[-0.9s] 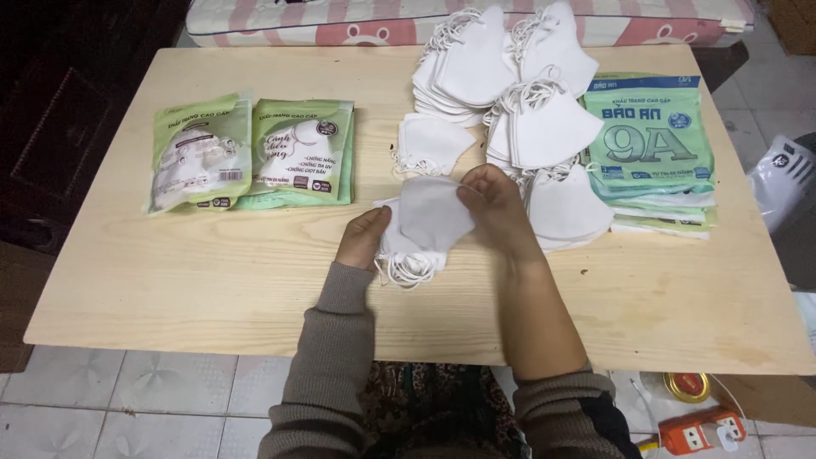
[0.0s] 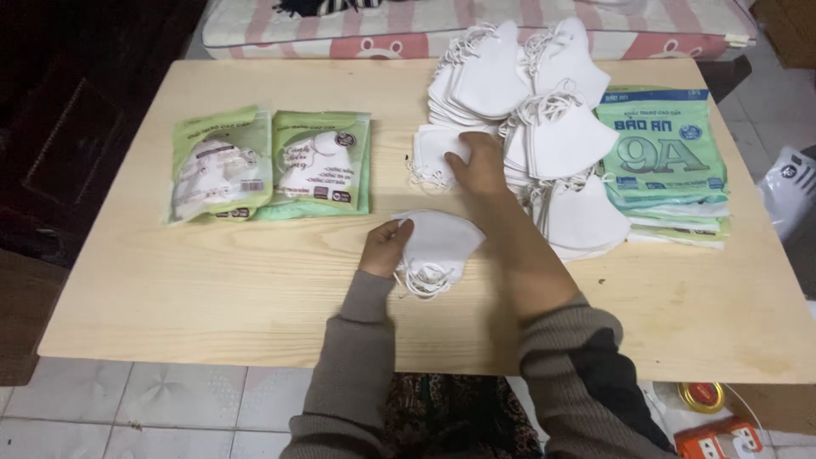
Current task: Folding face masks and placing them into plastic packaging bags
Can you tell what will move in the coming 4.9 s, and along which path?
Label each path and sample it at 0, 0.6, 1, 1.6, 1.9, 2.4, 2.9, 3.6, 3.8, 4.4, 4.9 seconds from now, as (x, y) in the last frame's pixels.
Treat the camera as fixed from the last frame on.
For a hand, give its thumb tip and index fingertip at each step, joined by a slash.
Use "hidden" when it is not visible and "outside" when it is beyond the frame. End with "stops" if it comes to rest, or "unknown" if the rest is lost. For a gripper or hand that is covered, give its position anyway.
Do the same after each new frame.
small pile of white face masks: (442, 154) (440, 157) (483, 183) (509, 183) stops
white face mask: hidden hidden hidden hidden (494, 184) (477, 212) (446, 235) (447, 251) (448, 252) (447, 250) (436, 231)
left hand: (411, 221)/(413, 219) (420, 219)/(424, 220) (416, 220)/(418, 218) (424, 222)/(428, 220) (424, 222)/(426, 218) (411, 215)/(419, 204) (413, 215)/(422, 204) (413, 218)/(425, 214) (415, 217)/(430, 216) (414, 216)/(430, 218) (404, 211)/(412, 200)
right hand: (447, 152)/(459, 135) (440, 161)/(465, 143) (493, 191)/(511, 172) (507, 203)/(516, 177) (508, 197)/(512, 185) (504, 194)/(513, 185) (465, 215)/(464, 206) (453, 221)/(452, 214) (452, 220)/(450, 214) (448, 222)/(447, 214) (492, 196)/(496, 182)

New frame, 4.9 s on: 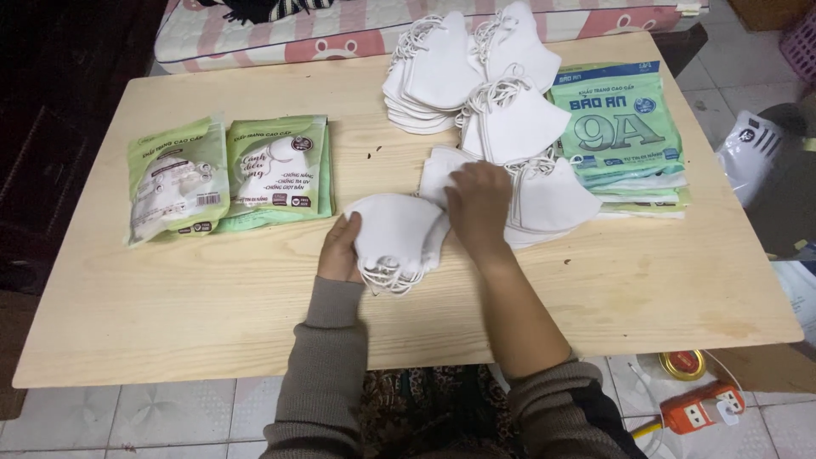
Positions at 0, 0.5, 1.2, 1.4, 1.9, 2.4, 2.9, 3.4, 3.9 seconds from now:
white face mask: hidden (453, 172) (408, 225) (403, 231) (388, 223) (395, 227) (398, 229) hidden hidden
white face mask: hidden hidden hidden hidden (450, 174) (448, 175) (445, 172) (409, 225) (406, 227)
right hand: (449, 189)/(452, 175) (469, 185)/(469, 180) (433, 197)/(433, 191) (425, 208)/(424, 203) (463, 192)/(473, 177) (465, 196)/(466, 188) (475, 174)/(474, 168) (445, 212)/(449, 197) (440, 213)/(437, 203)

